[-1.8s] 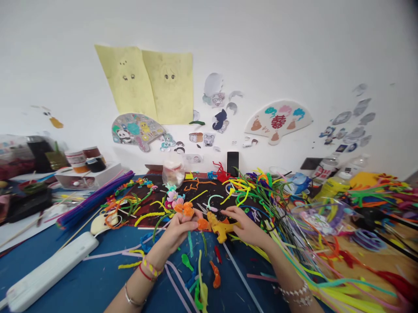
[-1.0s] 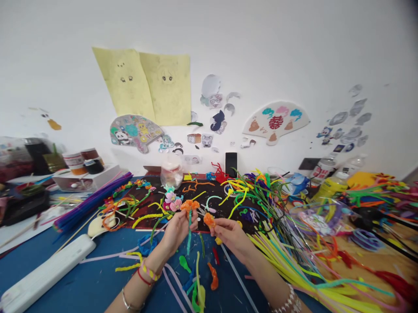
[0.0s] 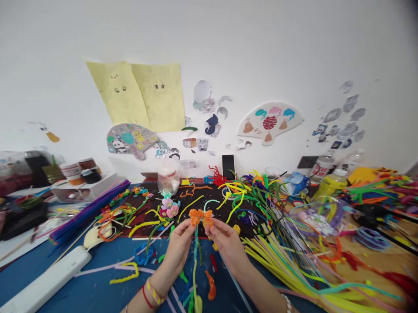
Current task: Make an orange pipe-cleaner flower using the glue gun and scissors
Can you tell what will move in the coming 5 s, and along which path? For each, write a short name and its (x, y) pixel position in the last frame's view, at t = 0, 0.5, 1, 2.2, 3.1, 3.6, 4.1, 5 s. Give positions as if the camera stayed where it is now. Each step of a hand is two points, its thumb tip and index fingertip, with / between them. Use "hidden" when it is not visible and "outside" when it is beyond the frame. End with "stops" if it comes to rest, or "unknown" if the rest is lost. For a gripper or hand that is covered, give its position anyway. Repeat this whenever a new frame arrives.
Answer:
orange pipe-cleaner flower: (197, 217) (202, 226) (205, 228) (203, 234) (206, 229) (203, 231) stops
left hand: (196, 224)/(197, 220) (202, 233)/(200, 227) (202, 235)/(202, 230) (197, 235)/(201, 238) (196, 231)/(201, 229) (196, 226)/(200, 228) (198, 226)/(203, 230) (200, 228)/(204, 230)
right hand: (212, 227)/(210, 219) (210, 231)/(209, 223) (212, 234)/(206, 230) (213, 230)/(209, 235) (215, 227)/(214, 223) (213, 230)/(211, 224) stops

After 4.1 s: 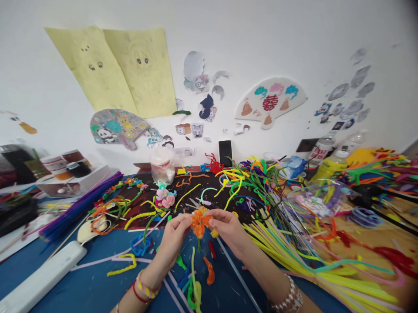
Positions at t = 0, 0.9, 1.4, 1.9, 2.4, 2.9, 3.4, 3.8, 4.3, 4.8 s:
left hand: (193, 218)/(198, 221) (195, 219)/(200, 221) (197, 221)/(200, 222) (198, 222)/(194, 223) (204, 237)/(201, 221) (202, 238)/(201, 226) (198, 232)/(195, 220) stops

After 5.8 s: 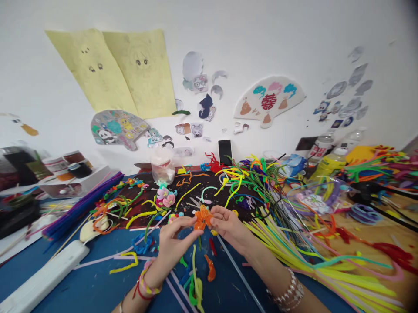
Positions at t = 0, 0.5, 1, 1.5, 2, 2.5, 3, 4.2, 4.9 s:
orange pipe-cleaner flower: (202, 218) (196, 211) (201, 215) (199, 215) (200, 216) (202, 218) stops
left hand: (198, 231)/(195, 221) (191, 221)/(186, 216) (194, 219)/(192, 219) (190, 216)/(190, 219) (191, 217)/(190, 220) (193, 222)/(191, 213) (198, 230)/(195, 214) (197, 229)/(196, 216) (197, 230)/(197, 219)
right hand: (211, 221)/(212, 214) (215, 212)/(211, 207) (202, 221)/(201, 223) (201, 227)/(203, 218) (205, 222)/(202, 222) (203, 224)/(204, 221) (210, 225)/(206, 223) stops

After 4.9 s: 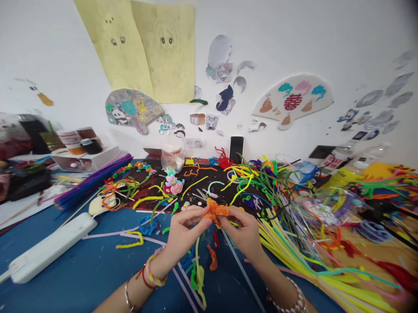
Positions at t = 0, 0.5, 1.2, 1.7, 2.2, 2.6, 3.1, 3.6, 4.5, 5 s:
yellow hot glue gun: (219, 222) (219, 222) (219, 222) (219, 222) (219, 222) (219, 222) (219, 222) (219, 222) (218, 215) (245, 205)
orange pipe-cleaner flower: (216, 210) (196, 198) (201, 201) (193, 203) (186, 212) (185, 219) (182, 219) (183, 215) (174, 199) (175, 199)
orange pipe-cleaner petal: (214, 259) (214, 259) (214, 259) (209, 261) (215, 221) (217, 227) (214, 226) (214, 224) (202, 198) (197, 194)
left hand: (211, 220)/(211, 210) (186, 195)/(188, 190) (208, 207)/(205, 205) (207, 210)/(203, 219) (211, 222)/(211, 221) (213, 228)/(213, 227) (211, 226)/(211, 227) (211, 224)/(211, 226) (202, 205)/(202, 198) (199, 202)/(195, 201)
right hand: (219, 217)/(215, 216) (224, 207)/(220, 209) (200, 236)/(202, 249) (213, 272)/(209, 267) (218, 221)/(214, 224) (217, 221)/(216, 231) (219, 224)/(217, 229) (222, 227)/(214, 224) (237, 219)/(224, 208) (233, 211)/(231, 204)

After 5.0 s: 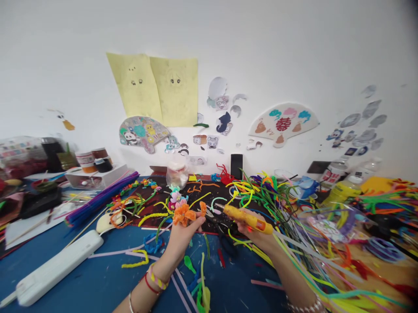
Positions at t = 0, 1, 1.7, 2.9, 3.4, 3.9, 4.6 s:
yellow hot glue gun: (247, 218) (240, 219) (239, 218) (218, 242) (223, 246) stops
orange pipe-cleaner flower: (183, 214) (186, 218) (185, 217) (182, 219) (200, 235) (201, 231) (211, 217)
orange pipe-cleaner petal: (202, 209) (205, 211) (204, 210) (209, 212) (224, 230) (224, 227) (231, 233)
left hand: (205, 216)/(201, 216) (207, 220)/(203, 219) (206, 219)/(203, 219) (204, 219)/(204, 222) (216, 234)/(217, 236) (216, 232)/(216, 226) (206, 220)/(211, 217)
right hand: (236, 226)/(234, 219) (230, 226)/(229, 224) (230, 227)/(228, 222) (235, 248)/(223, 231) (229, 230)/(225, 232) (229, 227)/(226, 230) (237, 230)/(226, 227)

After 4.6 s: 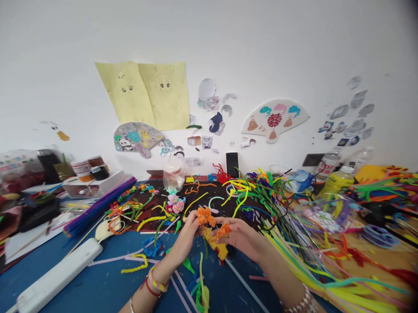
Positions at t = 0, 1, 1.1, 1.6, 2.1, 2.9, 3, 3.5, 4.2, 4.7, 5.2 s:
orange pipe-cleaner flower: (206, 217) (208, 225) (209, 225) (211, 227) (212, 226) (212, 225) (212, 225) (213, 231) (213, 234) (214, 235) (210, 225)
left hand: (200, 220)/(206, 217) (205, 226)/(207, 233) (205, 226)/(207, 234) (207, 228)/(210, 231) (206, 233)/(213, 228) (206, 231)/(208, 223) (206, 232)/(209, 225) (206, 236)/(210, 233) (208, 238)/(211, 240) (209, 241)/(211, 244) (203, 230)/(205, 227)
right hand: (229, 228)/(219, 225) (225, 228)/(226, 231) (225, 228)/(227, 232) (223, 229)/(224, 234) (224, 227)/(224, 232) (223, 227)/(220, 231) (224, 227)/(221, 231) (224, 231)/(219, 235) stops

